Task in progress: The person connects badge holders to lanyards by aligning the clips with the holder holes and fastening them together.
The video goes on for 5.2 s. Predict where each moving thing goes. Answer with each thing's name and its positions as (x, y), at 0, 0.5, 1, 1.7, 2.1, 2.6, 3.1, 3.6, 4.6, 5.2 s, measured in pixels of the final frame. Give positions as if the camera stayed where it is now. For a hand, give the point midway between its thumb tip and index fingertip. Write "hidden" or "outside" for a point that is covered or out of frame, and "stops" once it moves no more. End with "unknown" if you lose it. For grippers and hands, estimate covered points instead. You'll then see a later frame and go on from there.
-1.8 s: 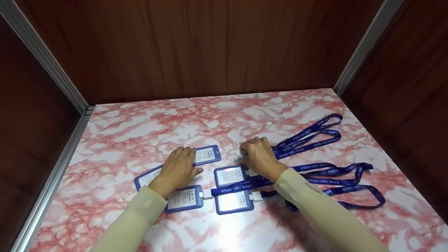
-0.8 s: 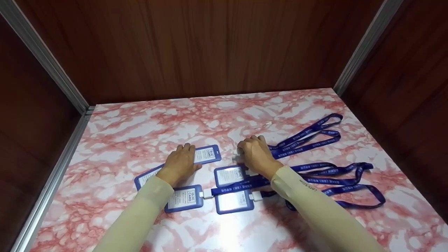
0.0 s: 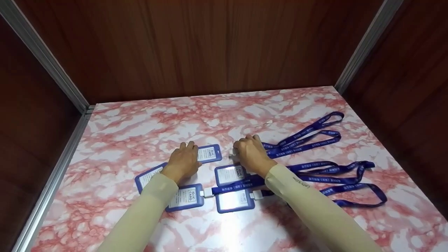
blue lanyard with white clip: (295, 149) (292, 150) (289, 151) (288, 151) stops
right hand: (239, 152) (237, 150) (235, 150) (232, 151) stops

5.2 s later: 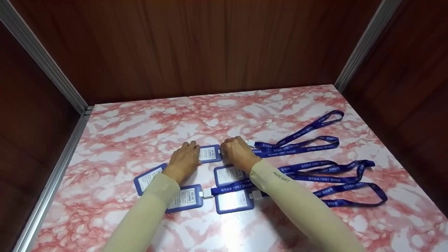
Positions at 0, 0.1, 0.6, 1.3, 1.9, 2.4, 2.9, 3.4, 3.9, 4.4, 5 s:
left hand: (204, 151) (203, 151) (203, 151) (204, 149) (203, 151) (205, 157) (204, 163) (203, 167) (201, 170) (200, 173) (199, 174)
right hand: (228, 151) (229, 151) (231, 152) (232, 150) (234, 150) (234, 155) (239, 159) (245, 155) (251, 148) (254, 143) (256, 141)

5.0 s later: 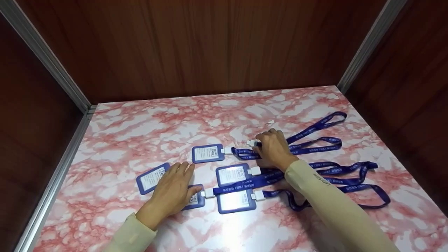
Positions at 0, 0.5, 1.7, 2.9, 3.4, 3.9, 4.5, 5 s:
blue lanyard with white clip: (304, 133) (304, 133) (304, 133) (298, 136) (294, 138) (292, 140) (290, 141) (289, 142)
right hand: (258, 141) (258, 146) (264, 152) (258, 154) (255, 157) (252, 157) (249, 158) (248, 158)

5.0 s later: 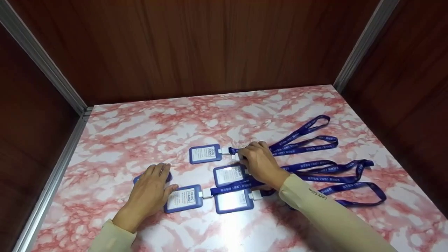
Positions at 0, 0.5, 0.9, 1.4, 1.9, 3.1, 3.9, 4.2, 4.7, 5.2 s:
blue lanyard with white clip: (285, 141) (284, 141) (283, 142) (283, 142) (281, 143) (275, 145) (271, 147) (268, 148) (266, 149) (264, 149)
blue badge holder: (152, 178) (157, 176) (156, 176) (157, 176) (159, 176) (169, 174) stops
left hand: (177, 173) (167, 171) (161, 172) (160, 173) (163, 174) (174, 171) stops
right hand: (245, 157) (243, 157) (242, 157) (240, 158) (239, 159) (234, 160) (229, 159) (225, 159) (223, 161) (220, 162)

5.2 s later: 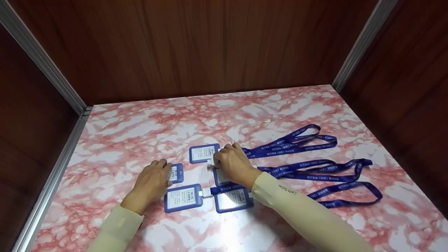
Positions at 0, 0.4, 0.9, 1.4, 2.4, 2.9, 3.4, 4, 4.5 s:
blue lanyard with white clip: (264, 148) (262, 149) (259, 150) (258, 150) (253, 153) (251, 153) (249, 154) (246, 154) (244, 155)
right hand: (220, 161) (220, 162) (214, 163) (214, 164) (206, 168) (203, 168) (200, 168) (197, 170) (196, 169)

